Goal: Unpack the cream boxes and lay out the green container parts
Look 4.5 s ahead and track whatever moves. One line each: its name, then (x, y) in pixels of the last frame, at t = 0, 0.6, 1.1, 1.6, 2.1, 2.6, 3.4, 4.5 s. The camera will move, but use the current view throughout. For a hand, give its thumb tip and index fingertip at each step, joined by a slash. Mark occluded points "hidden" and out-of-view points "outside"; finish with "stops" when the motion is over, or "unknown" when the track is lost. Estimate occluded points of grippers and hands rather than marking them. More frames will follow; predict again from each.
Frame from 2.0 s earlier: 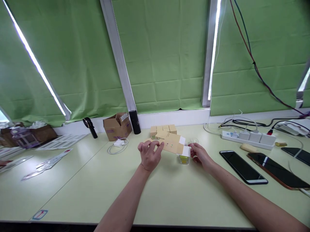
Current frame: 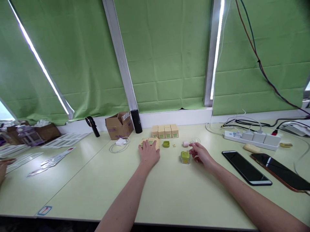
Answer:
green container lid: (185, 155) (185, 155) (185, 155) (185, 155) (182, 153) (178, 147) (182, 148) (181, 147)
clear plastic container: (186, 160) (186, 160) (186, 160) (186, 160) (182, 158) (180, 148) (184, 151) (184, 151)
left hand: (158, 149)/(155, 142) (155, 149)/(153, 141) (155, 149)/(153, 140) (167, 149)/(168, 141) (182, 158)/(182, 148) (175, 149)/(175, 141) (171, 142)/(174, 144) (174, 145)/(174, 143)
right hand: (191, 144)/(190, 147) (191, 144)/(190, 147) (188, 145)/(189, 147) (187, 164)/(187, 154) (181, 161)/(182, 154) (184, 155)/(185, 144) (187, 146)/(183, 148) (182, 151)/(183, 145)

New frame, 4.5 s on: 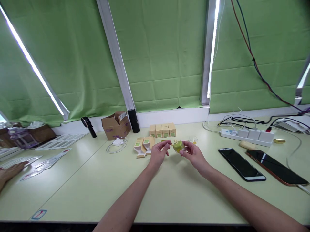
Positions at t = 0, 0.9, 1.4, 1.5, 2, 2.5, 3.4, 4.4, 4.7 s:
green container lid: (178, 146) (176, 151) (165, 140) (164, 140) (164, 139) (164, 139) (165, 140) (165, 140) (164, 143)
clear plastic container: (180, 150) (179, 154) (180, 148) (180, 148) (199, 130) (198, 138) (196, 140) stops
left hand: (170, 144)/(171, 142) (174, 150)/(174, 152) (161, 140)/(160, 142) (160, 139)/(159, 142) (160, 139)/(159, 143) (161, 140)/(159, 143) (161, 140)/(160, 143) (162, 139)/(160, 143) (164, 141)/(161, 145)
right hand: (179, 150)/(180, 144) (179, 157)/(177, 147) (183, 154)/(180, 143) (183, 154)/(179, 144) (200, 134)/(197, 127) (203, 142)/(197, 137) (195, 142)/(191, 136) (195, 137)/(192, 127) (177, 144)/(178, 133)

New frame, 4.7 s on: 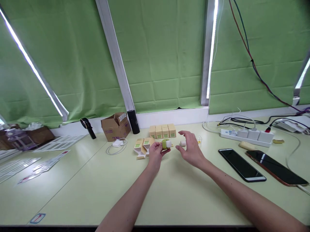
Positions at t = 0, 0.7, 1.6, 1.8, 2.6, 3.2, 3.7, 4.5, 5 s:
green container lid: (165, 144) (175, 146) (180, 148) (179, 150) (177, 146) (178, 147) (179, 149) hidden hidden
white rounded insert: (169, 144) (176, 143) (180, 144) (179, 145) (173, 149) stops
left hand: (164, 142)/(161, 146) (169, 145)/(170, 149) (171, 148)/(170, 150) (173, 149)/(171, 146) (172, 152)/(175, 147) (173, 152)/(176, 145) (175, 152)/(178, 143) (174, 154)/(179, 148) (172, 153)/(177, 146)
right hand: (178, 145)/(178, 134) (176, 150)/(175, 143) (186, 147)/(179, 140) (185, 148)/(180, 140) (178, 151)/(182, 140) (178, 147)/(175, 142) (179, 148)/(175, 142) (180, 152)/(173, 150) (179, 148)/(173, 148)

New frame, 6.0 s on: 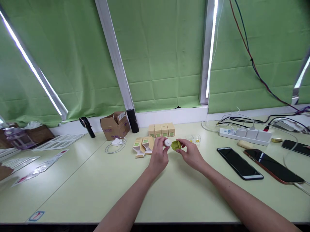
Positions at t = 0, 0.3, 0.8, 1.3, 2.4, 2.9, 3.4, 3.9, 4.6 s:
green container lid: (176, 145) (177, 146) (173, 155) (175, 157) (176, 161) stops
white rounded insert: (168, 142) (159, 138) (158, 138) (170, 139) (177, 141) stops
left hand: (167, 147)/(168, 140) (158, 139)/(159, 137) (157, 138)/(158, 137) (171, 140)/(173, 136) (176, 143)/(177, 142) (174, 143)/(175, 138) (175, 143)/(175, 140) (175, 142)/(175, 143) (173, 138)/(173, 136)
right hand: (178, 149)/(175, 142) (178, 149)/(177, 143) (173, 158)/(172, 154) (179, 163)/(173, 155) (185, 166)/(179, 158) (187, 145)/(184, 137) (184, 141)/(183, 140) (184, 141)/(183, 141) (185, 143)/(182, 135)

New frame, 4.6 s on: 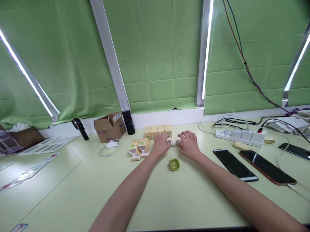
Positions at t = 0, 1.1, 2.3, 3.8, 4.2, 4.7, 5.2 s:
green container lid: (174, 164) (166, 145) (167, 145) (171, 149) stops
left hand: (169, 141)/(170, 139) (151, 144)/(154, 134) (164, 148)/(165, 143) (165, 151)/(167, 148) (164, 151)/(166, 151) (165, 151)/(166, 154) (166, 152)/(167, 150)
right hand: (181, 145)/(179, 137) (166, 148)/(166, 146) (169, 152)/(171, 141) (172, 148)/(170, 146) (171, 149)/(170, 147) stops

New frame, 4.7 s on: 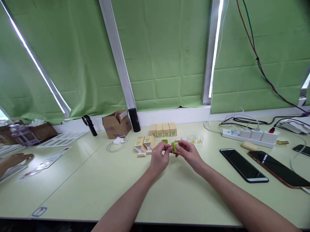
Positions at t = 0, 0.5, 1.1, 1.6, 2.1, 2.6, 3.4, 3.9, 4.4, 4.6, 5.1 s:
green container lid: (175, 147) (176, 146) (177, 144) (175, 144) (174, 146) (175, 150) (176, 149) (175, 147) (174, 147) (170, 144) (164, 139)
small yellow ring: hidden hidden hidden hidden hidden hidden hidden hidden hidden (174, 147) (180, 143)
left hand: (170, 148)/(171, 150) (172, 149)/(172, 146) (172, 149)/(172, 138) (172, 149)/(173, 139) (174, 149)/(173, 140) (176, 152)/(176, 144) (175, 151)/(177, 143) (173, 150)/(175, 142) (173, 149)/(174, 141) (170, 147)/(169, 139) (164, 143)/(162, 135)
right hand: (176, 146)/(174, 144) (176, 146)/(174, 143) (177, 149)/(177, 139) (178, 149)/(176, 140) (178, 151)/(174, 144) (182, 147)/(176, 149) (181, 147)/(179, 151) (180, 148)/(179, 152) (179, 148)/(178, 152) (178, 149)/(177, 153) (181, 141)/(180, 143)

